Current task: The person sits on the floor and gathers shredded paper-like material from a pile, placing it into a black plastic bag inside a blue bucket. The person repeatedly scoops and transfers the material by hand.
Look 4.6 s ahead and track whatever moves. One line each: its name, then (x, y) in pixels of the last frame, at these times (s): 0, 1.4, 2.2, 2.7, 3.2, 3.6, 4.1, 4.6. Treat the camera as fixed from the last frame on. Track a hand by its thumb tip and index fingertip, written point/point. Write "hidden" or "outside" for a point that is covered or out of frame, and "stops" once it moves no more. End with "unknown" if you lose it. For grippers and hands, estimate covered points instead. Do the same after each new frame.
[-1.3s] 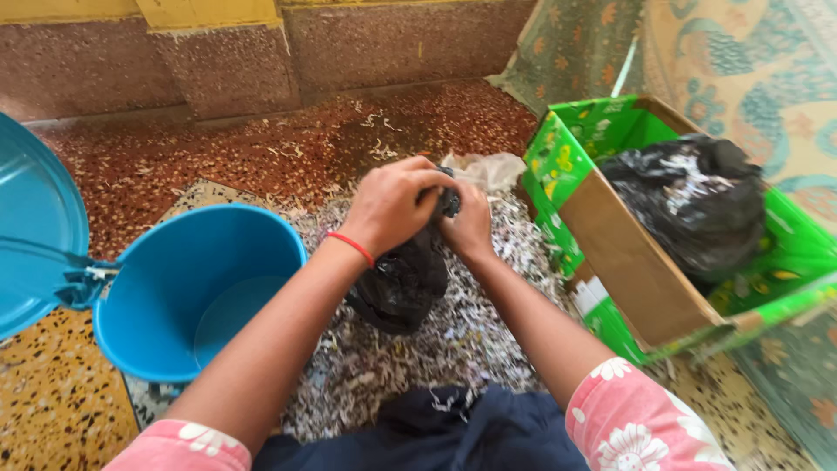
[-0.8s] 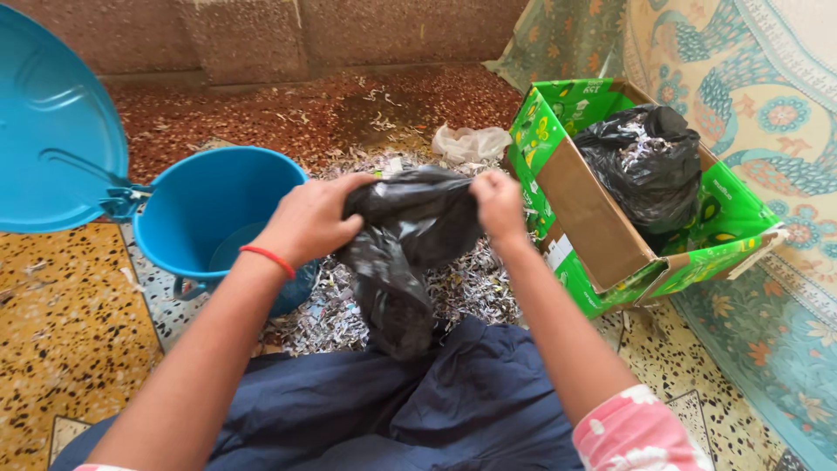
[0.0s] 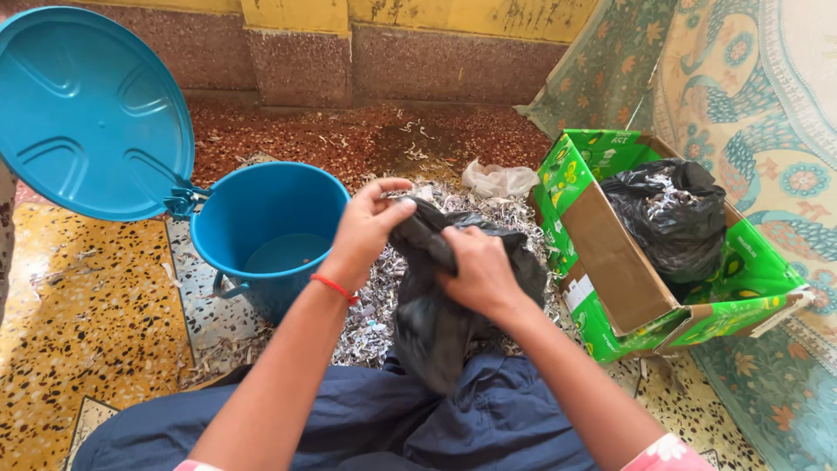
black plastic bag: (442, 294) (395, 252) (401, 301) (407, 278) (402, 259) (405, 268) (420, 266) (421, 254)
left hand: (410, 205)/(411, 187) (411, 199)/(392, 164) (396, 189)/(392, 182) (385, 192)/(391, 199) (401, 169)/(408, 170) (401, 171)/(413, 157) (393, 174)/(400, 177) (343, 170)/(353, 189)
right hand: (439, 274)/(447, 240) (445, 217)/(440, 191) (397, 244)/(404, 235) (459, 191)/(450, 197) (400, 199)/(415, 157) (415, 186)/(416, 177) (449, 178)/(431, 192) (552, 163)/(540, 175)

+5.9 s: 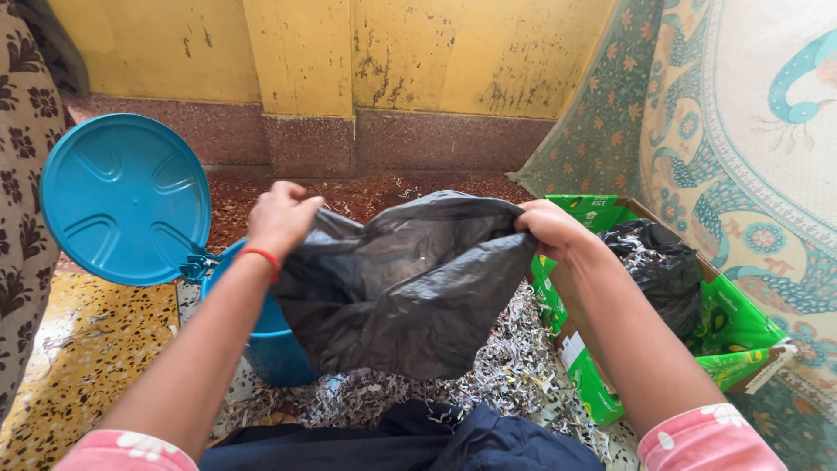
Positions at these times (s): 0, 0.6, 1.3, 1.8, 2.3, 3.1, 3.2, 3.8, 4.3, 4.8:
black plastic bag: (403, 285) (392, 313) (393, 316) (398, 296) (407, 281) (410, 302) (409, 299) (397, 289) (401, 272) (422, 251)
left hand: (318, 199)/(298, 193) (363, 190)/(373, 203) (425, 236)/(414, 198) (344, 179)/(342, 167) (341, 193)/(331, 177) (367, 205)/(370, 200) (351, 202)/(357, 197) (390, 239)/(368, 178) (357, 172)/(356, 173) (368, 173)/(365, 173)
right hand: (515, 232)/(501, 228) (497, 236)/(486, 231) (453, 217)/(442, 212) (509, 246)/(505, 245) (506, 207)/(503, 195) (456, 245)/(451, 217) (470, 245)/(459, 217) (478, 210)/(471, 211) (507, 222)/(502, 211) (565, 203)/(559, 191)

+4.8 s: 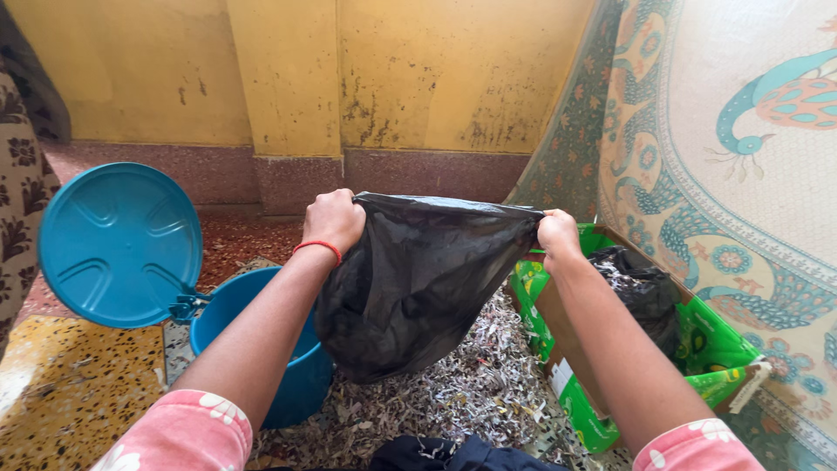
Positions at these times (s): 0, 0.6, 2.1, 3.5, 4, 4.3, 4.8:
black plastic bag: (408, 277) (429, 306) (255, 218) (244, 246) (281, 272) (291, 293) (280, 269)
left hand: (353, 204)/(351, 205) (365, 197)/(362, 200) (21, 93)/(61, 95) (28, 114)/(64, 114) (110, 178)/(132, 177) (169, 259)/(165, 261) (167, 300)/(219, 270)
right hand: (543, 226)/(537, 216) (489, 237)/(504, 235) (365, 123)/(348, 122) (357, 144)/(329, 140) (383, 178)/(359, 181) (360, 174)/(342, 180) (311, 124)/(291, 128)

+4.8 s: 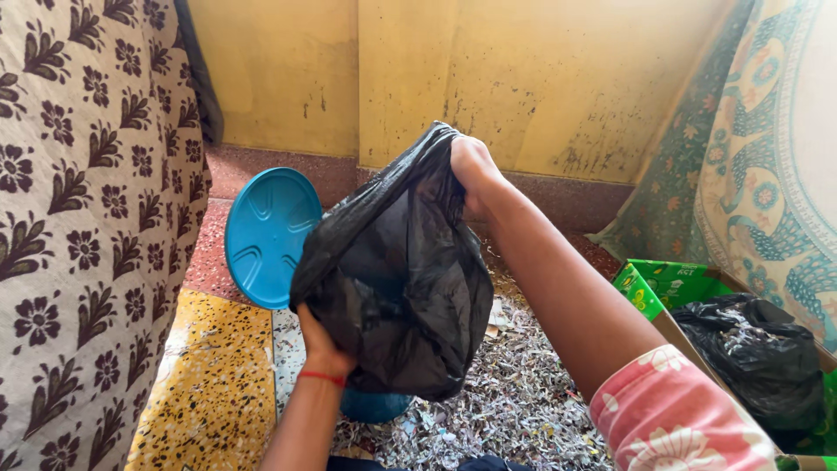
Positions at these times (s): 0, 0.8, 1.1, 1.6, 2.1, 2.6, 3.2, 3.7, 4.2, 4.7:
black plastic bag: (399, 275) (371, 293) (368, 312) (356, 340) (374, 348) (391, 328) (380, 318) (380, 325) stops
left hand: (302, 291)/(343, 269) (259, 289)/(297, 269) (259, 286)/(296, 272) (285, 270)/(314, 270) (313, 279)/(319, 285) (325, 276)/(312, 263) (341, 314)/(347, 291) (335, 297)/(328, 285) (341, 340)/(338, 335) (362, 284)/(364, 281)
right hand: (444, 147)/(427, 151) (453, 201)/(433, 202) (453, 236)/(448, 235) (376, 308)/(366, 289) (407, 285)/(412, 290) (422, 241)/(433, 218) (385, 272)/(386, 272) (413, 281)/(415, 281) (413, 331)/(418, 323) (367, 266)/(362, 252)

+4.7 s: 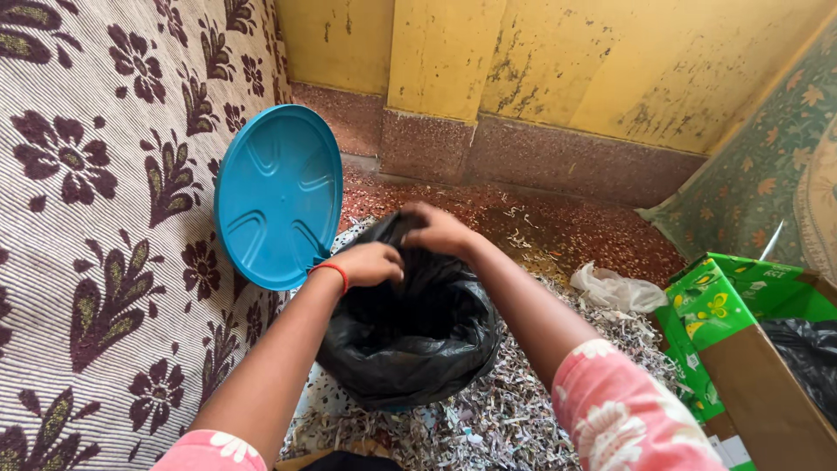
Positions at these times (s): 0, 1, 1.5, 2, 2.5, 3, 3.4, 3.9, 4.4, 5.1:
black plastic bag: (408, 314) (399, 306) (387, 302) (392, 308) stops
bunch of shredded paper: (513, 399) (513, 399) (513, 399) (513, 399) (513, 399) (513, 399) (513, 399) (562, 395) (567, 375) (646, 422)
left hand: (399, 274)/(400, 268) (389, 302)/(387, 293) (423, 319)/(428, 282) (523, 384)/(529, 347) (513, 384)/(518, 357) (495, 398)/(503, 372) (497, 402)/(506, 373) (503, 395)/(493, 350) (563, 406)/(526, 378) (582, 371)/(582, 350)
right hand: (405, 249)/(398, 229) (406, 293)/(408, 274) (478, 279)/(475, 279) (593, 377)/(589, 369) (572, 424)/(572, 399) (575, 435)/(576, 403) (660, 455)/(660, 418) (590, 440)/(599, 399) (563, 410)/(580, 383) (652, 397)/(662, 379)

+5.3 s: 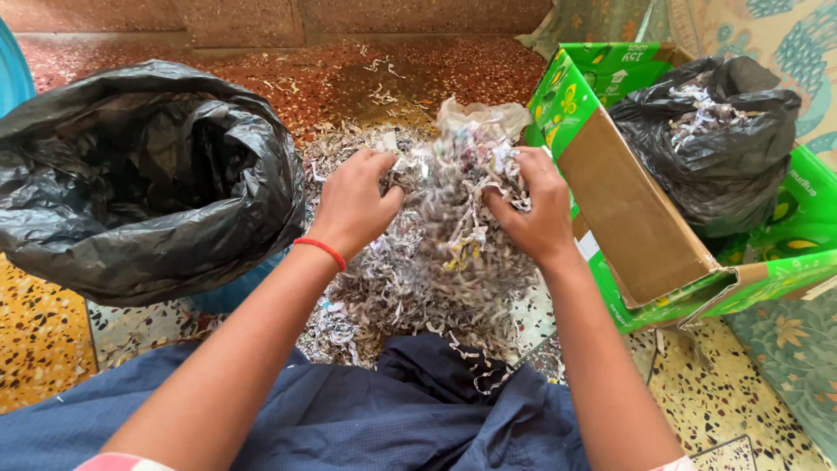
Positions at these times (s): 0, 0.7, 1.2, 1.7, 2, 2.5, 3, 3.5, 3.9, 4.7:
bunch of shredded paper: (451, 222) (428, 251) (425, 263) (423, 254) (434, 245) (414, 245) (424, 244) (410, 256) (416, 254) (449, 210)
left hand: (397, 188)/(395, 161) (390, 228)/(391, 219) (432, 241)/(428, 166) (355, 237)/(367, 228) (390, 216)/(393, 167) (389, 226)/(395, 208) (361, 212)/(363, 196) (368, 280)/(372, 226) (353, 255)/(364, 242) (367, 165)/(390, 143)
right hand: (486, 197)/(503, 160) (470, 262)/(476, 249) (427, 224)/(425, 211) (482, 258)/(471, 250) (479, 203)/(476, 184) (423, 286)/(431, 225) (501, 205)/(499, 188) (444, 285)/(433, 232) (476, 257)/(460, 237) (546, 136)/(511, 103)

